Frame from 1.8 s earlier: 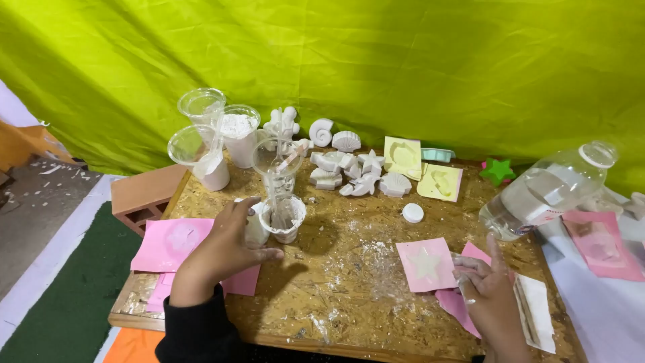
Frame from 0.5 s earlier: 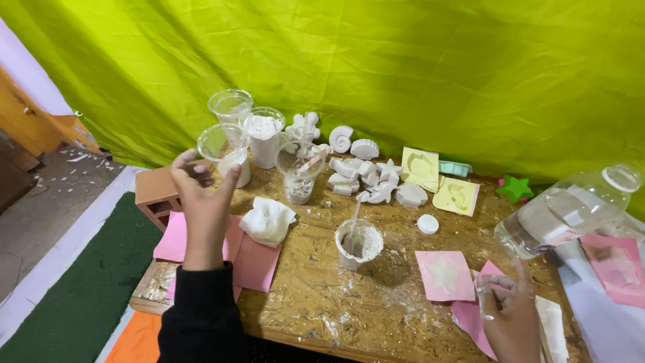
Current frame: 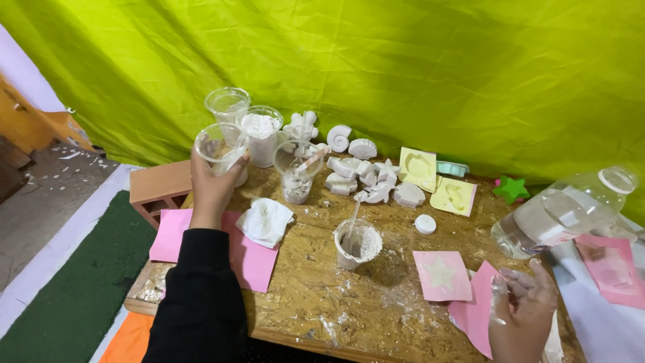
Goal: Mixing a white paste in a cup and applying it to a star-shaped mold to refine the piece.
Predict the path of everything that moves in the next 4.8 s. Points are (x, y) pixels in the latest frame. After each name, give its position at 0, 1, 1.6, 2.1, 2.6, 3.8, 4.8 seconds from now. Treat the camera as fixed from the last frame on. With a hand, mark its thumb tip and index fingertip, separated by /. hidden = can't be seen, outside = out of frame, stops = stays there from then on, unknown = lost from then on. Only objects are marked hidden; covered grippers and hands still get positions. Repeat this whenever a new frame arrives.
clear cup with a little white powder: (224, 153) (380, 318) (398, 317) (399, 319) (390, 310) (307, 247) (326, 260)
clear plastic powder spoon: hidden (404, 313) (406, 307) (410, 321) (396, 323) (405, 239) (351, 261)
left hand: (246, 156)/(206, 134) (403, 343)/(367, 280) (414, 331)/(394, 277) (396, 314)/(390, 283) (388, 322)/(381, 277) (324, 268)/(286, 221) (337, 282)/(313, 224)
right hand: (499, 282)/(532, 263) (448, 346)/(440, 312) (439, 346)/(422, 317) (441, 335)/(420, 324) (429, 332)/(402, 330) (472, 239)/(457, 240) (397, 298)/(384, 279)

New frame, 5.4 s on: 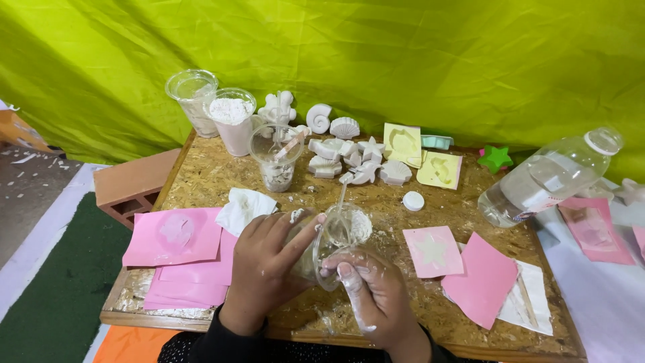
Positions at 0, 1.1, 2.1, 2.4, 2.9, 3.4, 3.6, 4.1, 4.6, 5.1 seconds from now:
clear cup with a little white powder: (322, 252) (301, 226) (316, 247) (318, 247) (316, 242) (290, 217) (293, 216) (302, 224) (245, 177) (210, 153)
clear plastic powder spoon: (324, 258) (377, 216) hidden hidden (340, 233) (391, 214) (382, 226) (350, 223) (307, 199) (266, 175)
left hand: (341, 272)/(319, 219) (319, 251)/(280, 199) (326, 278)/(306, 216) (333, 270)/(312, 214) (327, 258)/(297, 214) (309, 233)/(266, 195) (305, 239)/(267, 195) (320, 243)/(279, 199) (277, 192)/(232, 155) (234, 153)/(181, 137)
right hand: (345, 266)/(325, 265) (435, 214)/(419, 211) (335, 277)/(326, 257) (345, 254)/(325, 256) (385, 221)/(373, 223) (451, 223)/(433, 220) (413, 247)/(399, 241) (403, 251)/(387, 243) (510, 180)/(553, 162) (522, 180)/(623, 182)

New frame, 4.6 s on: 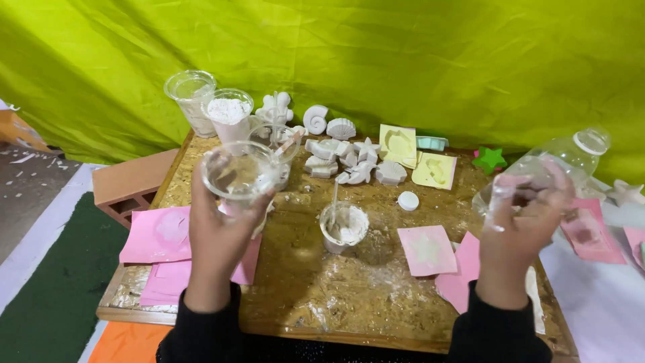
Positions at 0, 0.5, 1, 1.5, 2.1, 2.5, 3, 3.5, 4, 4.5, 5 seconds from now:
small paste-coated mixing cup: (344, 228) (344, 228) (344, 228) (344, 228) (394, 215) (379, 209) (368, 203) (370, 201) (371, 202) stops
clear cup with a little white powder: (240, 177) (207, 155) stops
clear plastic powder spoon: (302, 199) (261, 176) (221, 153) stops
paste-coated plastic stirring spoon: (335, 202) (335, 202) (335, 202) (335, 202) (386, 196) (374, 190) (364, 191) stops
clear plastic water bottle: (544, 176) (541, 179) (540, 178) (544, 179) (501, 170) (453, 176) (441, 181) (444, 181) stops
left hand: (272, 193)/(227, 157) (231, 155)/(179, 140) (252, 201)/(208, 162) (361, 257)/(324, 195) (391, 251)/(391, 192) (385, 241)/(380, 186) (379, 235)/(371, 184) stops
right hand: (499, 179)/(540, 161) (513, 180)/(611, 181) (500, 177)/(570, 180) (509, 176)/(586, 193) (463, 186)/(540, 158) (430, 189)/(480, 159) (427, 189)/(461, 165) (432, 195)/(457, 170) (433, 190)/(459, 163) (430, 191)/(459, 159) (427, 188)/(468, 163)

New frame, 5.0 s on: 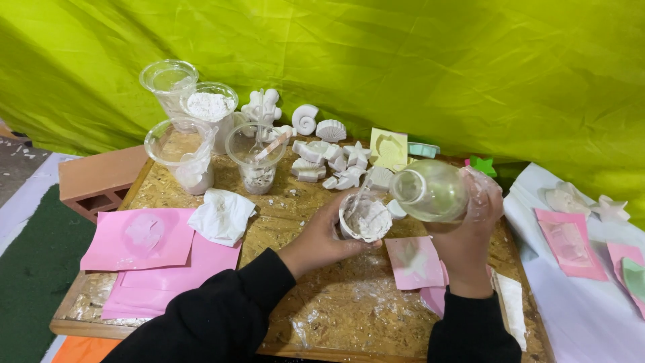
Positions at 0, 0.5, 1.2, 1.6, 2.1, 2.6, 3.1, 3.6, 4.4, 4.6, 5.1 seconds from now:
small paste-coated mixing cup: (364, 219) (361, 218) (363, 224) (358, 218) (351, 209) (348, 211) (352, 212) (352, 207) stops
paste-coated plastic stirring spoon: (359, 198) (356, 202) (364, 201) (366, 203) (365, 207) (352, 207) (358, 205) (361, 202) (352, 204) (351, 214) (351, 218)
clear plastic water bottle: (441, 192) (520, 189) (528, 195) stops
left hand: (370, 249)/(365, 196) (365, 249)/(362, 191) (367, 256)/(374, 200) (363, 250)/(367, 193) (357, 239)/(358, 188) (363, 239)/(364, 190) (359, 242)/(362, 187) (357, 238)/(361, 186) (357, 224)/(353, 184) (362, 228)/(354, 182) (365, 233)/(355, 182)
right hand: (419, 199)/(464, 176) (482, 194)/(562, 191) (467, 184)/(522, 170) (368, 209)/(361, 201) (374, 210)/(369, 209) (361, 222)/(357, 209) (377, 218)/(367, 207) (373, 208)/(375, 203) (364, 219)/(361, 209) (360, 216)/(357, 212) (358, 230)/(353, 227)

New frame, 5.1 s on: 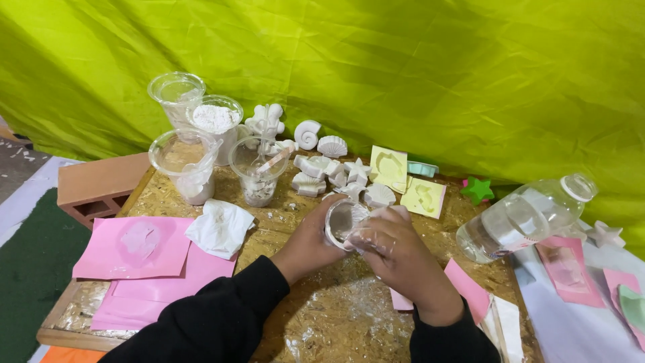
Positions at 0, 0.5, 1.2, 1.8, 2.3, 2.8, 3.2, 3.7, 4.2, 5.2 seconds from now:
small paste-coated mixing cup: (346, 224) (351, 245) (351, 238) (349, 239) (352, 236) (355, 234) (352, 230) (350, 253) (353, 246) (347, 246)
paste-coated plastic stirring spoon: (350, 235) (353, 240) (361, 249) (352, 234) (362, 236) (363, 232) (352, 241) (352, 245) (370, 242) (349, 241)
left hand: (363, 251)/(354, 199) (361, 265)/(365, 221) (355, 256)/(356, 208) (358, 256)/(360, 215) (358, 251)/(357, 208) (354, 242)/(356, 206) (357, 250)/(350, 201) (361, 268)/(364, 232) (358, 263)/(365, 226) (359, 262)/(360, 224)
right hand: (356, 247)/(351, 244) (361, 250)/(354, 253) (367, 266)/(365, 258) (364, 246)/(359, 247) (375, 236)/(370, 237) (362, 233)/(366, 233) (360, 257)/(359, 250) (361, 260)/(359, 258) (389, 259)/(387, 252) (352, 260)/(352, 251)

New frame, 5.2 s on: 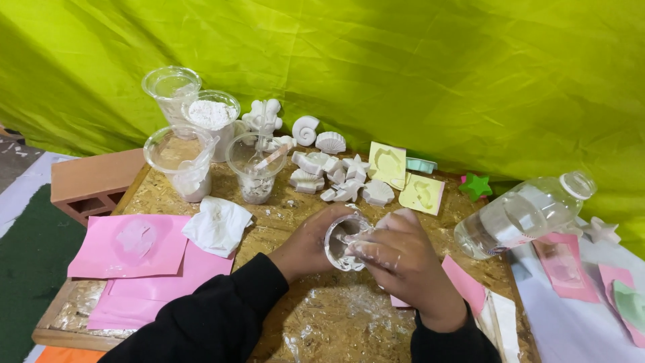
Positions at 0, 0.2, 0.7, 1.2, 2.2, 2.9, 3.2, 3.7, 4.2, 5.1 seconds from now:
small paste-coated mixing cup: (347, 243) (351, 243) (353, 231) (351, 236) (350, 235) (357, 243) (355, 240) (354, 241) (360, 242) (362, 242)
paste-coated plastic stirring spoon: (350, 239) (358, 242) (365, 229) (374, 224) (358, 237) (364, 231) (363, 228) (366, 226) stops
left hand: (359, 259)/(360, 221) (359, 255)/(362, 221) (349, 236)/(355, 208) (360, 241)/(350, 207) (359, 254)/(356, 208) (364, 275)/(371, 228) (366, 272)/(366, 208) (364, 275)/(368, 212) (367, 245)/(367, 233) (361, 236)/(355, 213)
right hand: (353, 258)/(352, 249) (364, 255)/(362, 245) (361, 232)/(361, 228) (393, 223)/(400, 222) (363, 252)/(368, 249) (374, 236)/(361, 229) (365, 236)/(368, 203) (384, 165)/(386, 144) (291, 162)/(288, 156) (306, 156)/(299, 147)

